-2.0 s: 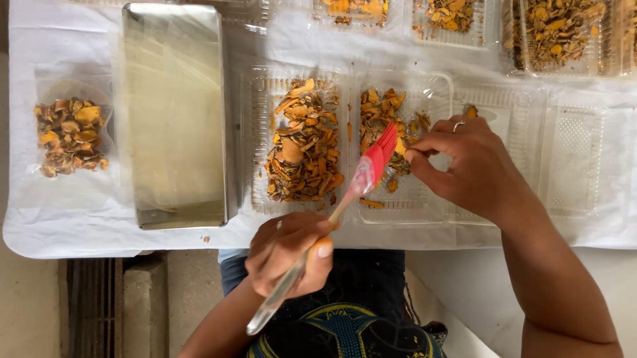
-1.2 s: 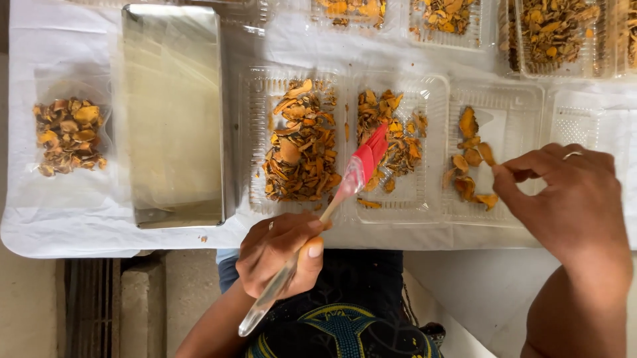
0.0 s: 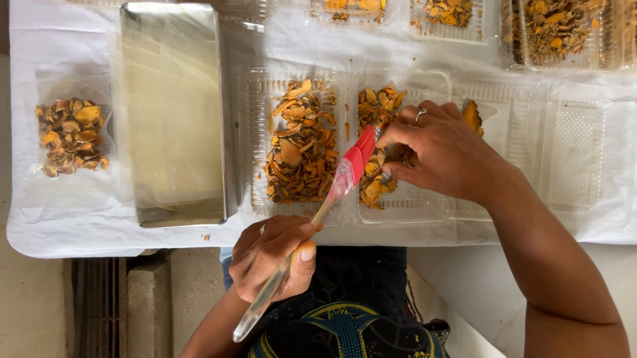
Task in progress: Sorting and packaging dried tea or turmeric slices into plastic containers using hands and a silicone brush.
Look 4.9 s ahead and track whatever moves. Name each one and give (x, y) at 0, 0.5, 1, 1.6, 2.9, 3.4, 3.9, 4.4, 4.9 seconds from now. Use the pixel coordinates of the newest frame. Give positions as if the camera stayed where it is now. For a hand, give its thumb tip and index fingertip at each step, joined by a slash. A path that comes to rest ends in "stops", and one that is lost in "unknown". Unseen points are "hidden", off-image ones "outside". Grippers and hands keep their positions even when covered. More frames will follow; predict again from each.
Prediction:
red silicone brush with clear handle: (321, 215) (346, 232) (324, 215) (305, 229) (315, 225) (336, 225) (334, 223) (327, 217) (324, 219)
long dried turmeric slice: hidden (409, 163) (483, 170) (461, 158) hidden hidden hidden hidden hidden
small yellow turmeric slice: hidden hidden hidden hidden hidden (396, 146) (435, 144) hidden hidden
left hand: (309, 247)/(307, 231) (335, 259)/(334, 253) (316, 249)/(314, 232) (295, 260)/(295, 246) (301, 261)/(299, 246) (328, 256)/(326, 245) (325, 252)/(323, 238) (315, 249)/(312, 235) (315, 249)/(311, 233)
right hand: (385, 169)/(384, 155) (416, 173)/(416, 168) (499, 183)/(507, 175) (370, 198)/(380, 182) (393, 159)/(385, 138) (401, 154)/(400, 148) (448, 152)/(449, 141) (458, 146)/(458, 118) (404, 132)/(405, 134)

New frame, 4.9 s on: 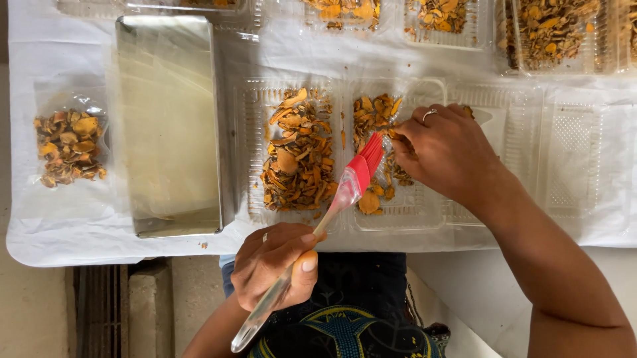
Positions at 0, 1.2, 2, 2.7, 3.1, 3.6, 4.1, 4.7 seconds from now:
red silicone brush with clear handle: (321, 226) (325, 220) (327, 228) (354, 227) (324, 225) (315, 231) (340, 233) (327, 227)
orange dried turmeric slice: (393, 133) (458, 160) hidden hidden hidden hidden hidden hidden
brown dried turmeric slice: hidden hidden (407, 163) (422, 161) (479, 162) hidden hidden hidden
round dried turmeric slice: (368, 203) (368, 203) (368, 203) (368, 203) (368, 203) (370, 196) (403, 163) (504, 168)
left hand: (312, 256)/(308, 240) (317, 251)/(314, 238) (318, 259)/(314, 243) (351, 246)/(349, 239) (315, 254)/(312, 239) (304, 261)/(303, 246) (333, 257)/(334, 249) (321, 248)/(318, 240)
right hand: (402, 137)/(404, 139) (458, 157)/(473, 157) (411, 174)/(408, 156) (430, 166)/(420, 144) (493, 171)/(482, 153) (368, 200)/(376, 185) (404, 169)/(401, 155) (514, 163)/(506, 147)

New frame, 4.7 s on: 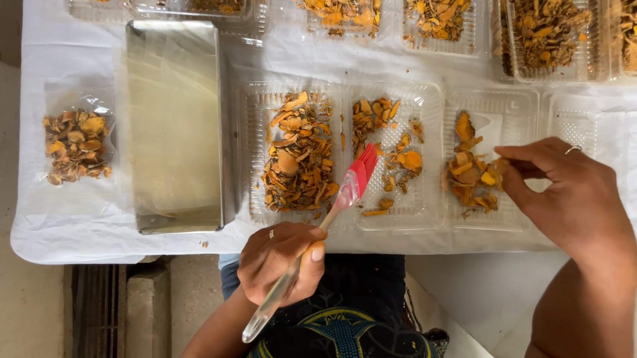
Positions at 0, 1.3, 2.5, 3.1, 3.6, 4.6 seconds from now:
red silicone brush with clear handle: (323, 226) (330, 242) (305, 225) (296, 229) (302, 236) (329, 245)
left hand: (318, 246)/(315, 238) (325, 263)/(325, 259) (309, 244)/(298, 233) (301, 248)/(289, 238) (307, 251)/(296, 241) (336, 250)/(329, 248)
right hand: (508, 166)/(499, 151) (408, 184)/(390, 165) (406, 190)/(398, 164) (376, 161)/(372, 137) (382, 170)/(376, 148) (480, 180)/(479, 156)

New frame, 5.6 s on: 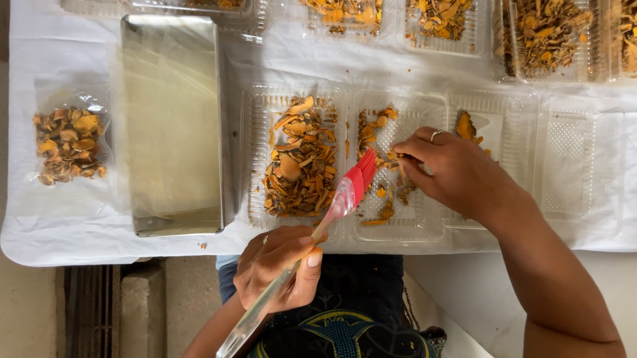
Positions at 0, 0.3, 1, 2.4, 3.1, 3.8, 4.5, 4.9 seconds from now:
red silicone brush with clear handle: (313, 239) (331, 243) (333, 243) (346, 235) (324, 240) stops
curled dried turmeric slice: hidden hidden hidden (408, 164) (486, 179) hidden hidden hidden
left hand: (318, 252)/(308, 243) (330, 259)/(323, 253) (340, 249)/(335, 246) (347, 245)/(342, 242) (330, 247)/(323, 242) (328, 245)/(318, 241) (321, 256)/(315, 250) (324, 254)/(320, 246)
right hand: (405, 164)/(393, 151) (408, 173)/(404, 155) (422, 174)/(418, 155) (408, 182)/(404, 166) (491, 192)/(497, 172) (398, 143)/(387, 104) (366, 186)/(369, 139) (370, 178)/(381, 173)

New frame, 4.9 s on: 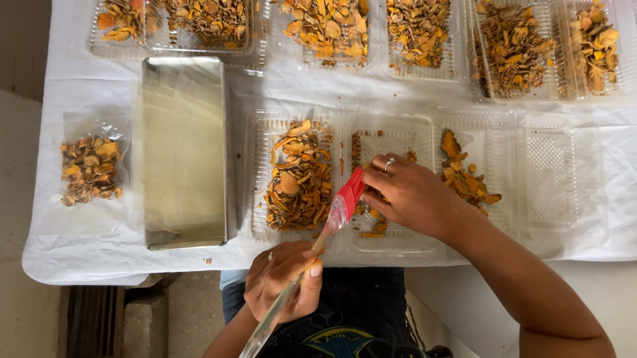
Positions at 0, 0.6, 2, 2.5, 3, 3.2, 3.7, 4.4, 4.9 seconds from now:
left hand: (317, 264)/(313, 255) (315, 272)/(308, 262) (310, 271)/(304, 263) (315, 272)/(307, 264) (311, 273)/(304, 264) (309, 272)/(301, 265) (312, 272)/(304, 264) (308, 273)/(302, 266) (307, 274)/(299, 265)
right hand: (362, 195)/(372, 189) (363, 199)/(372, 193) (359, 205)/(364, 184) (362, 203)/(370, 192) (369, 193)/(369, 191) (376, 191)/(374, 179) (383, 195)/(382, 189) stops

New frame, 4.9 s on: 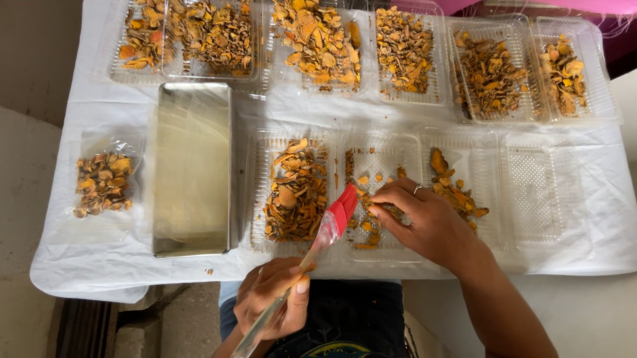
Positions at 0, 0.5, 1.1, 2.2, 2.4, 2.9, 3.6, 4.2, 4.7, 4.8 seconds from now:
red silicone brush with clear handle: (305, 264) (317, 270) (317, 269) (305, 259) (301, 257) (290, 250) (344, 250) (321, 249) (321, 237) (319, 238)
thin dried turmeric slice: (368, 202) (385, 193) (378, 198) (444, 182) hidden hidden hidden hidden hidden hidden
left hand: (303, 280)/(297, 271) (315, 289)/(310, 279) (316, 286)/(310, 275) (304, 277)/(298, 266) (300, 276)/(293, 266) (288, 269)/(280, 258) (344, 263)/(340, 259) (324, 261)/(317, 254) (326, 244)/(320, 242) (325, 246)/(318, 241)
right hand: (376, 211)/(374, 203) (389, 210)/(390, 196) (387, 210)/(386, 197) (448, 188)/(448, 174) (423, 188)/(424, 169) (367, 209)/(358, 192) (410, 195)/(399, 185) (472, 202)/(469, 184) (404, 225)/(392, 162) (399, 206)/(399, 184)

